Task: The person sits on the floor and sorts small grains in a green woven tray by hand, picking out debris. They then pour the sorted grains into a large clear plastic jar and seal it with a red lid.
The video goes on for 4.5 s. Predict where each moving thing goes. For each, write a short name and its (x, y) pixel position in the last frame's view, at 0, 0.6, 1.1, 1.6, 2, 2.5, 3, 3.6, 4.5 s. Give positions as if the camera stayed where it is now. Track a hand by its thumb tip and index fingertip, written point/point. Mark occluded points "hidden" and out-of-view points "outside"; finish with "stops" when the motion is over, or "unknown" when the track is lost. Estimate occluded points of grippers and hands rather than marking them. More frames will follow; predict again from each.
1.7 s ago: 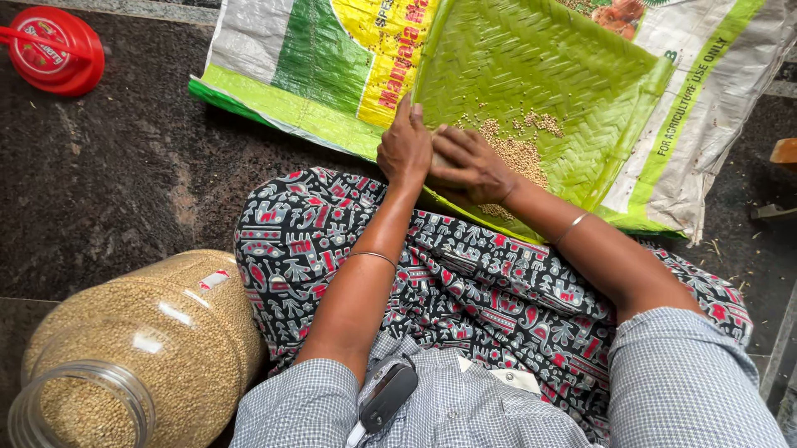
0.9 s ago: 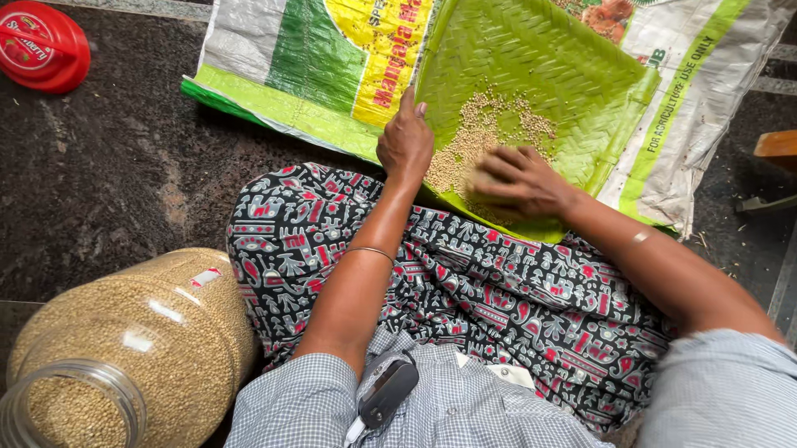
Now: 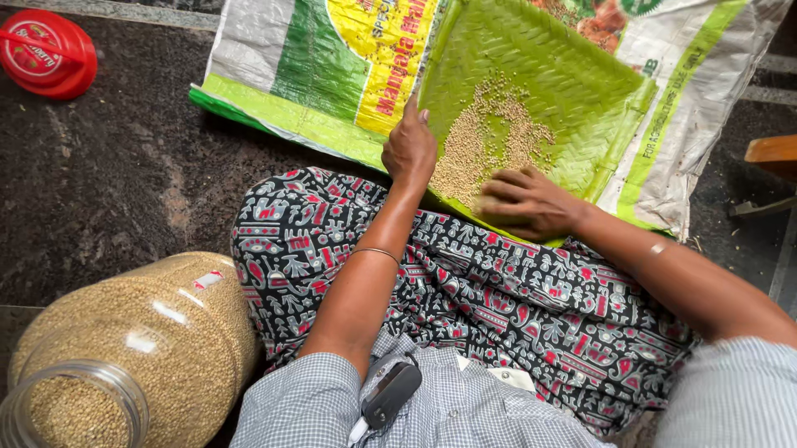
green woven tray: (533, 112) (534, 112) (526, 109) (516, 110) (526, 107) (533, 100) (501, 193) (551, 209) (492, 198)
round brown stone: (504, 209) (488, 117) (524, 175) (645, 135) (665, 181) (732, 221) stops
left hand: (426, 113)/(415, 96) (423, 109)/(412, 95) (420, 108)/(409, 95) (428, 118)/(406, 89) (431, 114)/(408, 83) (424, 96)/(405, 79) (326, 200)/(366, 179) (382, 234)/(372, 198) (313, 224)/(337, 188)
right hand: (498, 227)/(480, 210) (469, 129)/(475, 98) (508, 182)/(516, 153) (620, 110)/(648, 92) (653, 152)/(694, 142) (612, 150)/(590, 152) (694, 307)/(607, 259) (710, 304)/(630, 246) (704, 316)/(609, 249)

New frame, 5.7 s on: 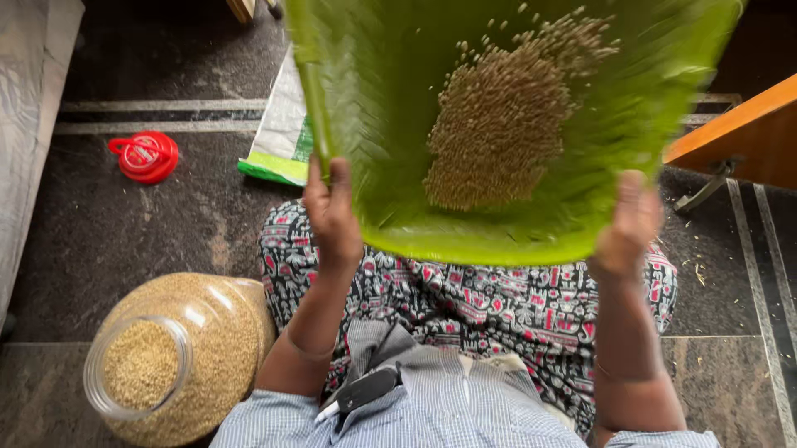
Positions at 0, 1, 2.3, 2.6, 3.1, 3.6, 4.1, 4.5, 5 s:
green woven tray: (498, 106) (461, 199) (467, 191) (502, 101) (476, 142) (462, 203) (476, 193) (527, 85) (483, 121)
left hand: (340, 169)/(342, 145) (370, 215)/(375, 206) (377, 209)/(377, 196) (362, 171)/(360, 158) (363, 179)/(365, 168) (374, 217)/(368, 207) (381, 205)/(375, 196) (367, 143)/(345, 127) (375, 144)/(363, 139)
right hand: (631, 188)/(601, 177) (566, 236)/(552, 228) (562, 229)/(559, 224) (625, 187)/(619, 166) (591, 191)/(582, 184) (551, 239)/(550, 225) (563, 233)/(559, 219) (624, 180)/(627, 153) (587, 167)/(590, 169)

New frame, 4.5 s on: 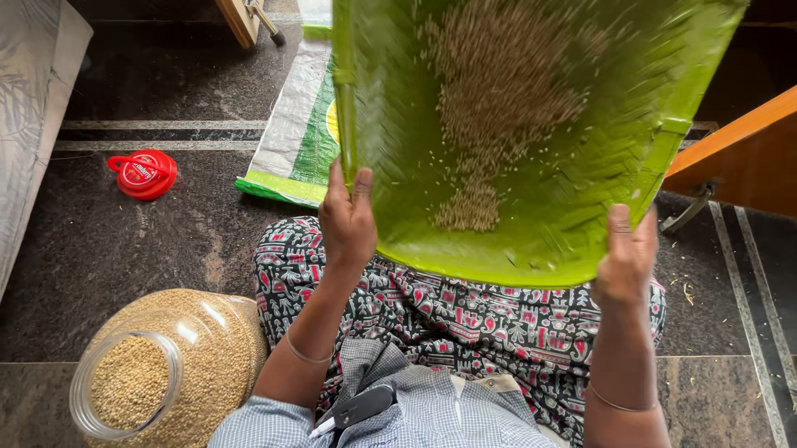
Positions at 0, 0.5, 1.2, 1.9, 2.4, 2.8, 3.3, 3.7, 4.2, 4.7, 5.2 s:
green woven tray: (513, 124) (474, 158) (484, 133) (488, 128) (465, 224) (522, 275) (509, 285) (484, 296) (482, 293) (486, 302) (479, 292)
left hand: (366, 176)/(346, 162) (374, 178)/(362, 174) (370, 172)/(364, 161) (357, 179)/(340, 168) (373, 250)/(373, 239) (396, 297)/(395, 263) (391, 291)/(380, 259) (345, 292)/(359, 272) (346, 284)/(356, 261) (334, 292)/(351, 274) (367, 304)/(343, 272)
right hand: (608, 210)/(610, 187) (574, 200)/(577, 204) (589, 190)/(646, 185) (605, 199)/(601, 198) (553, 272)/(543, 264) (637, 316)/(603, 296) (649, 327)/(598, 294) (653, 335)/(592, 305) (646, 344)/(581, 305) (668, 350)/(593, 298) (629, 330)/(578, 289)

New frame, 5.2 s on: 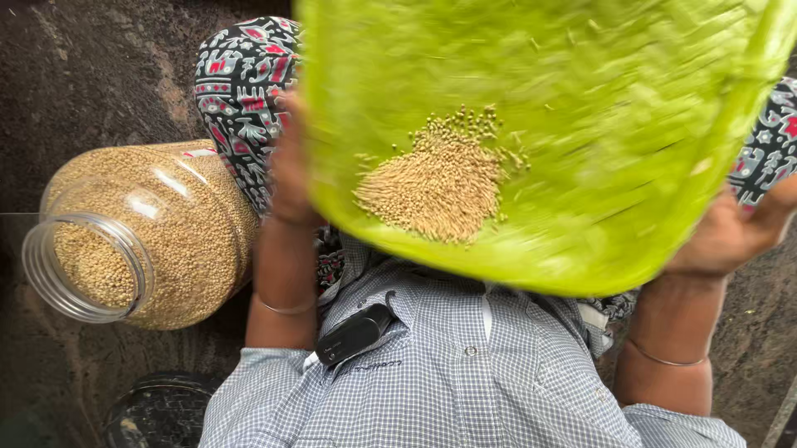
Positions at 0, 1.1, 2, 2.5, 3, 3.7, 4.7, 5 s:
green woven tray: (529, 112) (558, 102) (481, 119) (473, 123) (506, 132) (539, 124) (522, 130) (559, 121)
left hand: (341, 133)/(295, 74) (360, 187)/(360, 100) (247, 178)/(281, 105) (202, 99)/(287, 72) (258, 116)/(307, 94) (339, 158)/(354, 120) (294, 129)/(313, 93) (339, 142)/(351, 105)
right hand: (791, 195)/(696, 94) outside/(708, 91) outside/(667, 138) outside/(645, 139) outside/(681, 130) outside/(689, 137) (764, 191)/(671, 135) (771, 155)/(694, 119)

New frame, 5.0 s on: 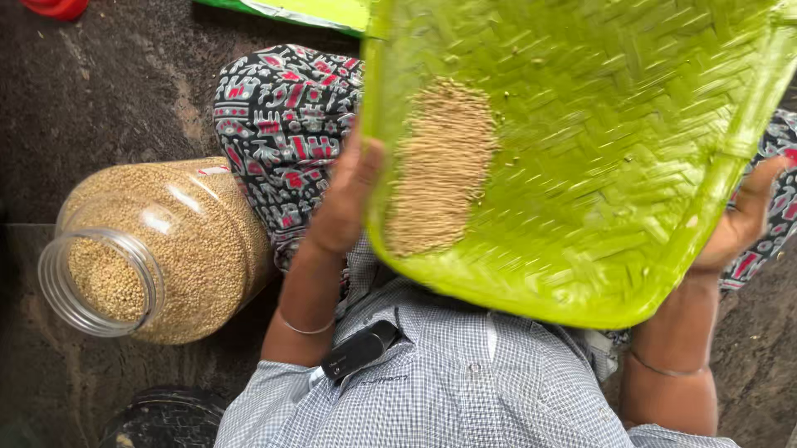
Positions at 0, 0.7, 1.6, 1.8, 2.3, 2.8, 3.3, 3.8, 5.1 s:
green woven tray: (567, 137) (520, 145) (566, 137) (572, 132) (559, 128) (536, 95) (542, 100) (535, 81) outside
left hand: (350, 157)/(361, 120) (265, 115)/(314, 63) (348, 159)/(337, 84) (353, 161)/(341, 90) (362, 150)/(354, 89) (331, 95)/(348, 36) (314, 80)/(341, 24) (312, 92)/(325, 16) (343, 0)/outside
right hand: (784, 172)/(705, 134) (739, 192)/(686, 183) outside/(726, 123) outside/(728, 123) (773, 189)/(683, 148) (723, 177)/(663, 160) (757, 207)/(654, 157) (763, 202)/(647, 145) (679, 11)/outside

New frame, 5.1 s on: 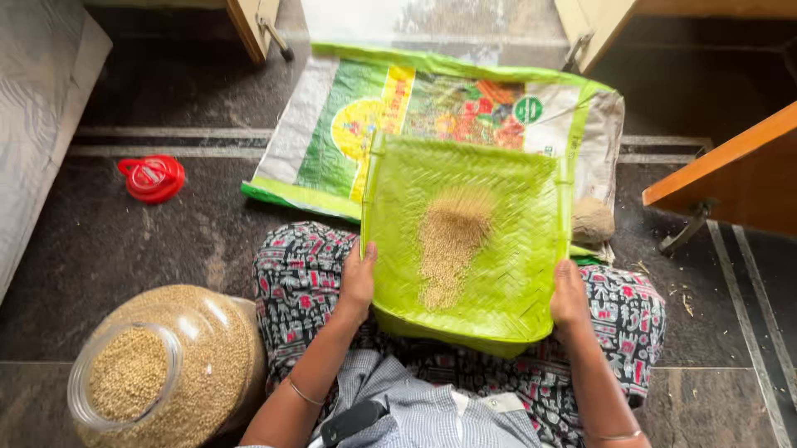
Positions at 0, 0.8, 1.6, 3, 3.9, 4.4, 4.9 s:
green woven tray: (466, 239) (464, 203) (510, 131) (491, 179) (465, 264) (462, 256) (467, 238)
left hand: (372, 233)/(378, 223) (365, 211)/(369, 208) (353, 192)/(352, 175) (355, 212)/(344, 205) (372, 259)/(373, 257) (366, 259)/(368, 249) (360, 274)/(366, 256)
right hand: (563, 255)/(550, 250) (563, 240)/(575, 246) (605, 208)/(597, 195) (594, 237)/(583, 209) (559, 280)/(543, 270) (562, 277)/(550, 260) (601, 279)/(556, 266)

